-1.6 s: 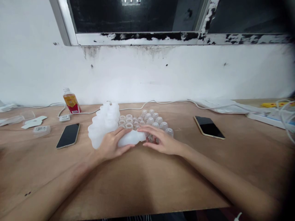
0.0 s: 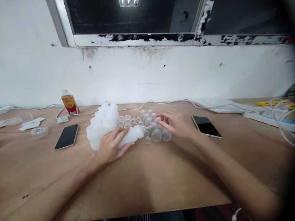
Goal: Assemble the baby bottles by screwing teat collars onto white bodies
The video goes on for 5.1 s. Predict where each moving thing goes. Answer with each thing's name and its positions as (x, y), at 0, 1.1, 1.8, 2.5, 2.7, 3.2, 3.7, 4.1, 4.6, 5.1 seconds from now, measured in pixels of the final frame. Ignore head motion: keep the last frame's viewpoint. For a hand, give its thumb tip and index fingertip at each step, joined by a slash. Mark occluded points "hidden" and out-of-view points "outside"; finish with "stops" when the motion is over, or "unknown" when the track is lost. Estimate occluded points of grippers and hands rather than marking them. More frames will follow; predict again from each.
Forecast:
white baby bottle body: (130, 136) (125, 132) (128, 137) (128, 139) (128, 139) (149, 148) (132, 139) (132, 146) (165, 101) (162, 109)
clear dome cap: (166, 134) (149, 123) (147, 127) (145, 130) (146, 130) (183, 126) (148, 121) (148, 128) (177, 88) (164, 99)
left hand: (131, 142)/(130, 128) (128, 138)/(125, 127) (130, 143)/(128, 131) (131, 143)/(129, 131) (133, 144)/(131, 133) (143, 138)/(149, 137) (134, 133)/(134, 134) (135, 140)/(134, 141) (133, 143)/(133, 128) (129, 153)/(133, 146)
right hand: (158, 122)/(156, 120) (154, 130)/(157, 123) (151, 133)/(150, 123) (149, 134)/(147, 124) (149, 137)/(145, 126) (141, 169)/(139, 185) (155, 118)/(147, 109) (146, 131)/(143, 123) (167, 95)/(173, 84) (160, 103)/(165, 95)

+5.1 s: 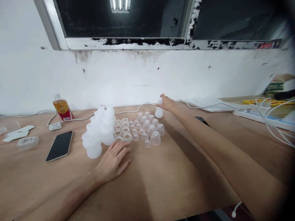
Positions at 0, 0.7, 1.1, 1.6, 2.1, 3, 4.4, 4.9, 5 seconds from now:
translucent screw collar: (122, 152) (122, 152) (122, 152) (122, 152) (126, 159) (129, 136) (133, 141) (136, 145) (136, 146)
clear silicone teat: (147, 143) (147, 143) (147, 143) (147, 143) (147, 144) (143, 135) (136, 140) (136, 143) (136, 145)
left hand: (129, 160)/(133, 151) (136, 167)/(141, 163) (134, 186)/(142, 160) (135, 184)/(142, 162) (127, 161)/(132, 155) (129, 141)/(126, 131) (135, 146)/(131, 139) (134, 144)/(132, 139) (133, 144)/(134, 143)
right hand: (157, 105)/(161, 97) (143, 147)/(134, 133) (142, 163)/(133, 152) (142, 163)/(134, 154) (151, 142)/(150, 144) (145, 137)/(141, 132) (140, 143)/(134, 139) (138, 141)/(137, 140) (137, 143)/(137, 141)

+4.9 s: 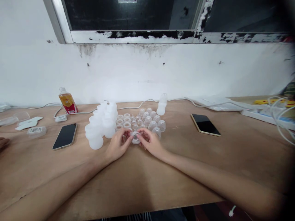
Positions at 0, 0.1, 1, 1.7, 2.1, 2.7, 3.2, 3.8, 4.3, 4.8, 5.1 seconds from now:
translucent screw collar: (135, 138) (135, 139) (134, 143) (134, 146) (135, 145) (136, 146) (136, 145) stops
clear silicone teat: (136, 137) (136, 138) (134, 142) (135, 146) (135, 146) (136, 146) (136, 145) (136, 144) stops
left hand: (133, 138)/(132, 133) (132, 138)/(133, 137) (132, 142)/(132, 141) (135, 150)/(131, 150) (134, 149)/(133, 148) (133, 150)/(134, 146) (134, 148)/(133, 147) (133, 146)/(133, 145) (132, 145)/(134, 143) (133, 142)/(133, 143) (133, 142)/(131, 145)
right hand: (137, 135)/(137, 135) (137, 137)/(137, 135) (137, 141)/(136, 142) (138, 149)/(134, 144) (138, 148)/(133, 143) (139, 150)/(133, 141) (139, 148)/(133, 141) (139, 144)/(133, 139) (138, 145)/(134, 139) (139, 142)/(134, 138) (138, 142)/(136, 141)

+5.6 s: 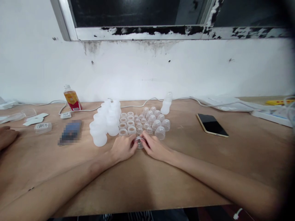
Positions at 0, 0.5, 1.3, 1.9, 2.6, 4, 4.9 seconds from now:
white baby bottle body: (99, 136) (99, 136) (120, 141) (132, 135) (131, 139) (135, 142) (131, 135)
translucent screw collar: (139, 142) (140, 143) (146, 127) (148, 126) (146, 135) (148, 141) (141, 129)
clear silicone teat: (139, 141) (140, 142) (146, 124) (152, 125) (150, 134) hidden (146, 127)
left hand: (137, 141)/(135, 143) (140, 145)/(136, 143) (122, 146)/(116, 140) (135, 142)/(132, 131) (135, 144)/(135, 133) (135, 148)/(137, 134) (133, 140)/(130, 128)
right hand: (142, 141)/(140, 140) (142, 142)/(139, 142) (149, 128)/(145, 122) (150, 129)/(147, 122) (150, 139)/(145, 132) (144, 134)/(149, 143) (155, 132)/(160, 130)

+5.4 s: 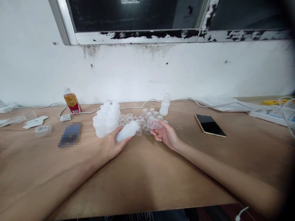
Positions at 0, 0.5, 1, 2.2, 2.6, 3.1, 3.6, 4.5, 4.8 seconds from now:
white baby bottle body: (126, 132) (127, 133) (128, 133) (133, 145) (134, 142) hidden hidden (170, 113) (170, 113)
clear dome cap: (153, 123) (150, 128) (150, 128) (151, 136) (149, 128) hidden hidden (174, 102) (174, 102)
translucent screw collar: (136, 126) (136, 127) (137, 127) (145, 139) (144, 132) hidden hidden hidden hidden
clear silicone teat: (139, 122) (140, 124) (141, 124) (150, 136) (149, 128) hidden hidden hidden hidden
left hand: (129, 137)/(125, 128) (130, 138)/(126, 128) (131, 139)/(126, 129) (136, 148)/(136, 140) (136, 143)/(135, 137) (136, 141)/(134, 137) (136, 145)/(138, 142) (137, 163)/(142, 142) (137, 151)/(137, 147)
right hand: (158, 120)/(154, 123) (155, 124)/(151, 125) (153, 125)/(151, 126) (148, 144)/(145, 133) (141, 137)/(142, 127) unknown

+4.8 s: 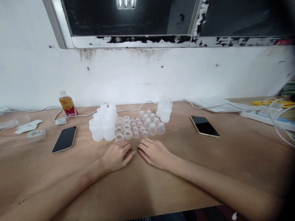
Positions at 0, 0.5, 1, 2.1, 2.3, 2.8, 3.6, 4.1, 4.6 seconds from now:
translucent screw collar: (119, 138) (131, 144) (129, 136) (134, 139) (135, 139) (134, 143) stops
clear silicone teat: (136, 134) (138, 136) (137, 135) (134, 139) (135, 139) (134, 141) stops
left hand: (134, 153)/(134, 149) (133, 147)/(136, 138) (131, 140)/(128, 131) (132, 144)/(134, 133) (134, 146)/(136, 133) (131, 143)/(132, 140) (132, 142)/(132, 142) (132, 143)/(132, 142) (132, 145)/(131, 143)
right hand: (139, 151)/(136, 145) (140, 136)/(138, 135) (139, 137)/(135, 133) (137, 140)/(135, 131) (137, 138)/(136, 134) (137, 141)/(134, 140) (136, 140)/(134, 141) (138, 144)/(134, 140) (137, 145)/(134, 141)

